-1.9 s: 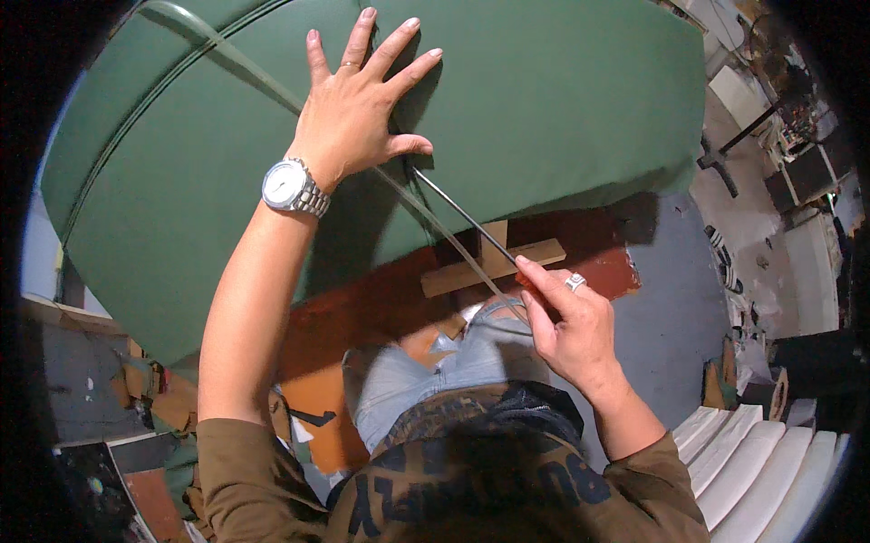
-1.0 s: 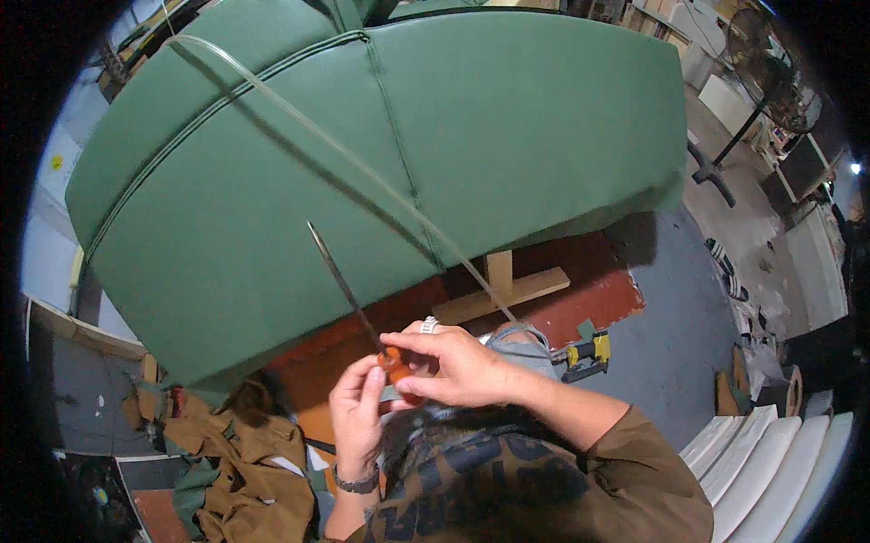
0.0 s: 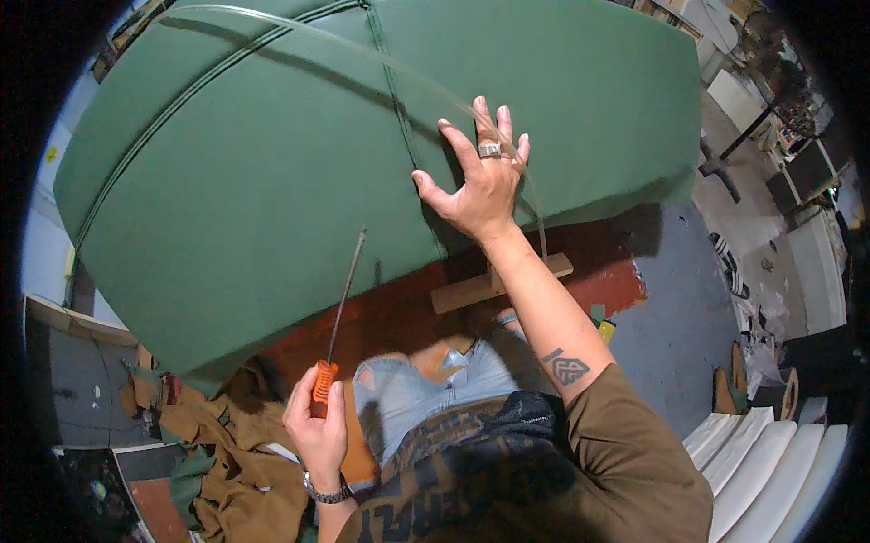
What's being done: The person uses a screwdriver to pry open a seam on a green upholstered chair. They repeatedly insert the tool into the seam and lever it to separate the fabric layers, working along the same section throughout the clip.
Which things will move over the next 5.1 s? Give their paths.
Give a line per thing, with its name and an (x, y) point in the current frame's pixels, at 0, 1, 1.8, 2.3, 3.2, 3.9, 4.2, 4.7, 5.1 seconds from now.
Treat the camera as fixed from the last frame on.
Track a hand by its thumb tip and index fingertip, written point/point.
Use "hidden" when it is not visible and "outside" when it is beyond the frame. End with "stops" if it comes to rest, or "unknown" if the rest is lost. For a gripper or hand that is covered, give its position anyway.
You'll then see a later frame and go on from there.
orange-handled screwdriver: (337, 326) (335, 262) (336, 258) (344, 254) (349, 249) stops
left hand: (333, 383)/(316, 363) (297, 326)/(290, 285) (290, 325)/(291, 274) (307, 311)/(302, 276) (317, 296)/(304, 273) (314, 293)/(301, 266) (318, 288)/(302, 280) (311, 280)/(319, 293) (306, 273)/(321, 294)
right hand: (416, 178)/(435, 130) (420, 191)/(412, 173) unknown

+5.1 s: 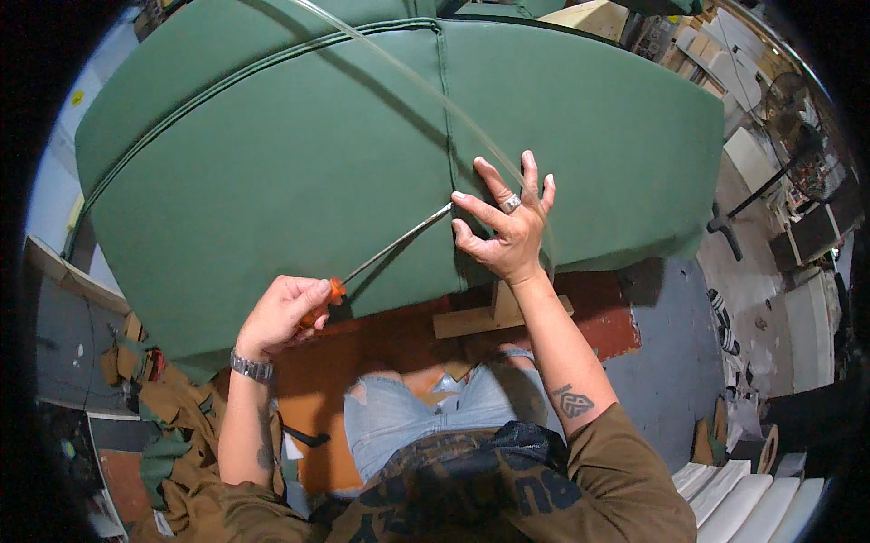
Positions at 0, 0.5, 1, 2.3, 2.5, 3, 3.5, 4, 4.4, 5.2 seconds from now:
orange-handled screwdriver: (370, 262) (377, 268) (390, 272) (338, 348) (328, 357) (361, 383) (372, 310) (359, 286) (356, 281) (360, 277)
left hand: (326, 282)/(336, 305) (338, 300)/(345, 309) (356, 306)/(365, 314) (335, 375)/(330, 365) (330, 378)/(323, 367) (350, 424)/(341, 418) (338, 357)/(325, 335) (308, 331)/(310, 304) (301, 325)/(312, 302) (302, 320)/(321, 295)
right hand: (459, 223)/(454, 199) (456, 222)/(451, 200) (453, 220)/(449, 195) (679, 331)/(699, 326) (472, 354)/(472, 324) (455, 223)/(452, 205) (462, 238)/(456, 208) (463, 231)/(451, 210) (449, 233)/(448, 210) (451, 232)/(446, 214)

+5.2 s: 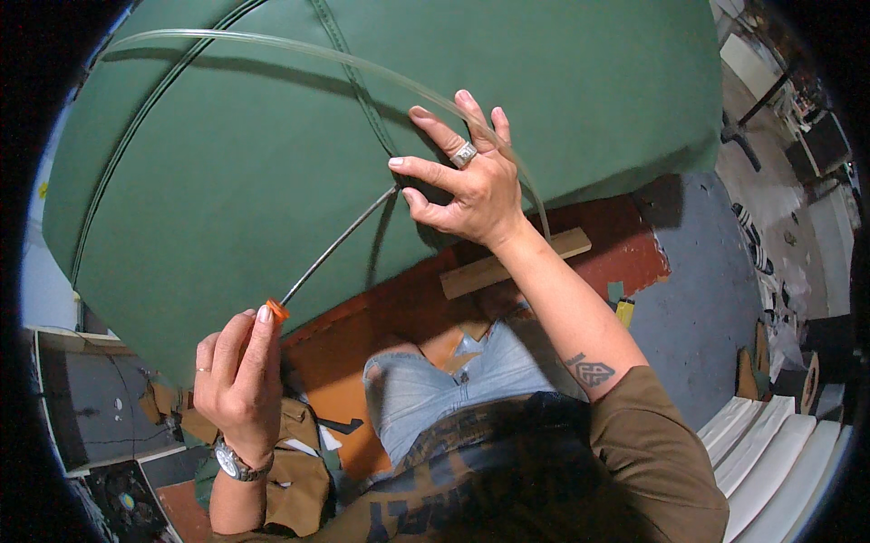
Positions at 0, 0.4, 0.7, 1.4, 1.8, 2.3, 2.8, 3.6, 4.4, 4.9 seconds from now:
left hand: (266, 331)/(268, 305) (245, 344)/(259, 303) (251, 351)/(263, 309) (285, 335)/(282, 310) (260, 335)/(264, 298) (271, 320)/(263, 294) (277, 313)/(265, 288) (263, 317)/(251, 284) (263, 305)/(251, 267) (255, 325)/(242, 284)

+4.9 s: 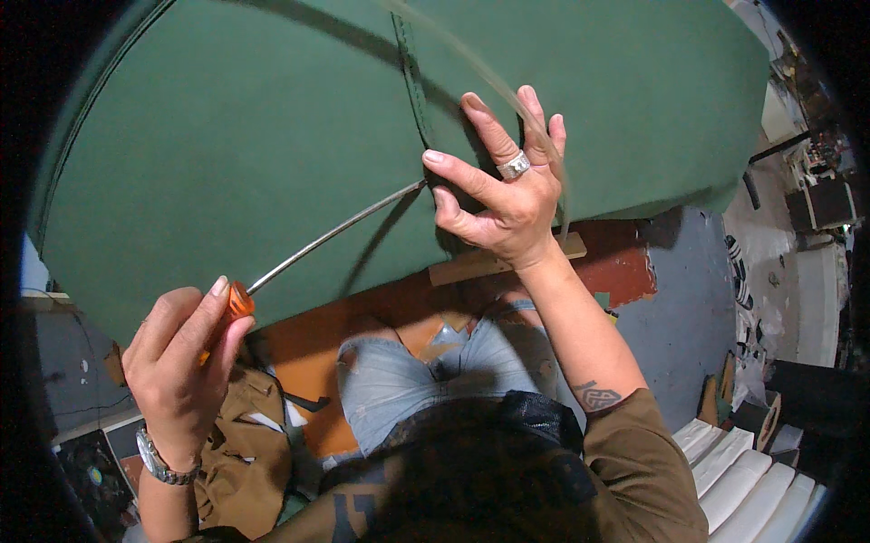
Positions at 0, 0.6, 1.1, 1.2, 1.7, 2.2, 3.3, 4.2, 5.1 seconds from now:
orange-handled screwdriver: (290, 261) (298, 270) (325, 254) (334, 255) (327, 253) (346, 264) (360, 260) (431, 364) (330, 354)
left hand: (235, 325)/(221, 281) (240, 323)/(235, 293) (283, 305)/(276, 282) (291, 304)/(287, 285) (293, 304)/(274, 280) (321, 313)/(298, 296) (321, 298)/(343, 311) (375, 383)/(366, 370) (326, 405)/(319, 390)
right hand: (445, 189)/(423, 167) (443, 188)/(424, 165) (450, 186)/(427, 161) (450, 186)/(427, 161) (448, 182)/(428, 157) (448, 181)/(429, 157) (447, 177)/(430, 153) (548, 351)/(528, 343) (448, 194)/(447, 178)

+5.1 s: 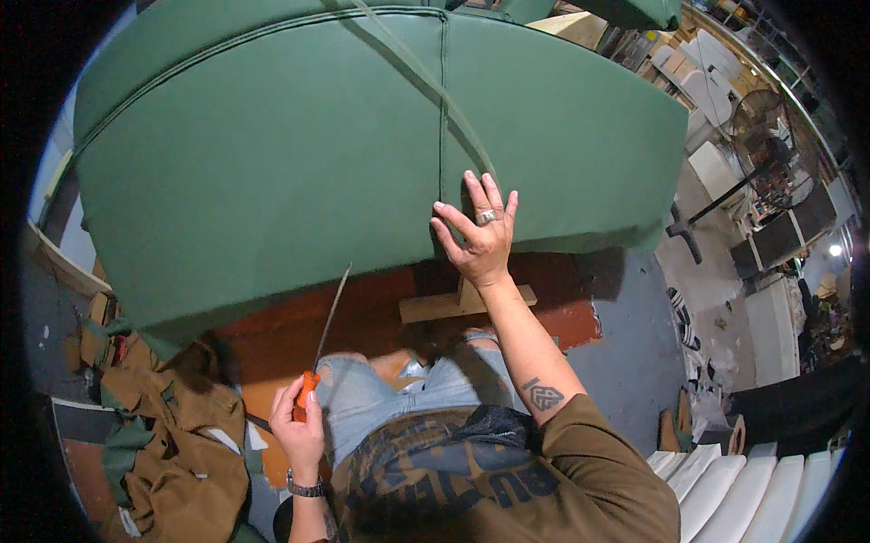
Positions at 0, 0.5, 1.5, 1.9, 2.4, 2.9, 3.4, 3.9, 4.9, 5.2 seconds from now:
orange-handled screwdriver: (321, 345) (350, 300) (368, 277) (364, 286) (382, 283) (384, 281) (377, 278) (384, 283) (411, 367) (375, 358)
left hand: (310, 392)/(305, 379) (322, 353)/(314, 328) (307, 337)/(334, 295) (324, 336)/(334, 303) (356, 330)/(350, 302) (357, 327)/(348, 303) (347, 321)/(342, 299) (354, 311)/(363, 316) (369, 378)/(373, 376) (350, 369)/(352, 369)
right hand: (436, 221)/(438, 207) (435, 231)/(438, 211) (434, 232)/(432, 215) (436, 232)/(434, 215) (447, 229)/(445, 211) (445, 229)/(445, 211) (441, 229)/(440, 212) (441, 230)/(440, 213) (496, 342)/(490, 337) (682, 369)/(702, 379)

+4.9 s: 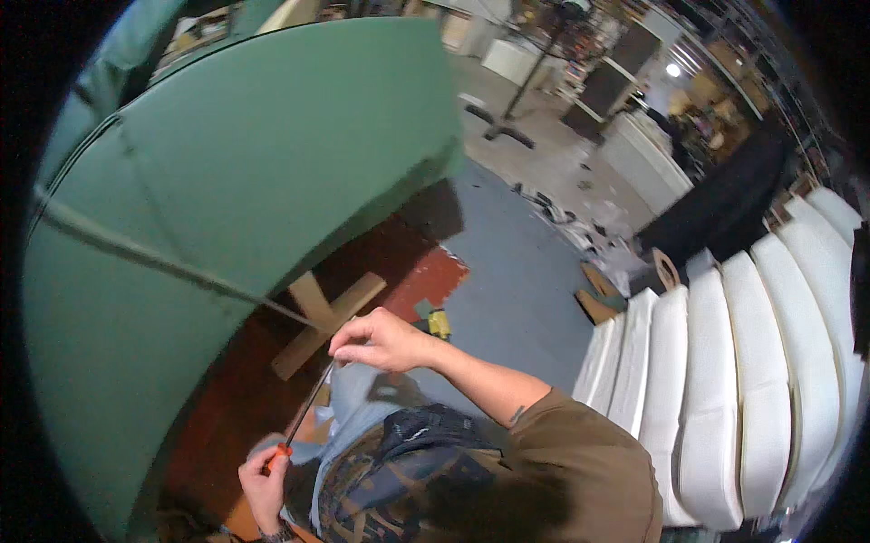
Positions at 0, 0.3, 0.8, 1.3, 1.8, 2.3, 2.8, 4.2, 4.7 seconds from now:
orange-handled screwdriver: (298, 424) (280, 428) (250, 433) (255, 433) (227, 396) (208, 391) (196, 389) (228, 379) (229, 375)
left hand: (281, 452)/(284, 448) (269, 452)/(271, 450) (259, 478)/(262, 468) (266, 475)/(269, 466) (233, 451)/(215, 438) (216, 445)/(196, 431) (199, 444)/(178, 421) (237, 427)/(216, 420) (236, 420)/(219, 415)
right hand: (342, 358)/(337, 355) (560, 251)/(586, 247) (252, 347)/(238, 330) (238, 298)/(224, 286) (239, 296)/(232, 280) (235, 300)/(226, 292) (235, 298)/(224, 291) (244, 293)/(233, 285) (242, 294)/(232, 286)

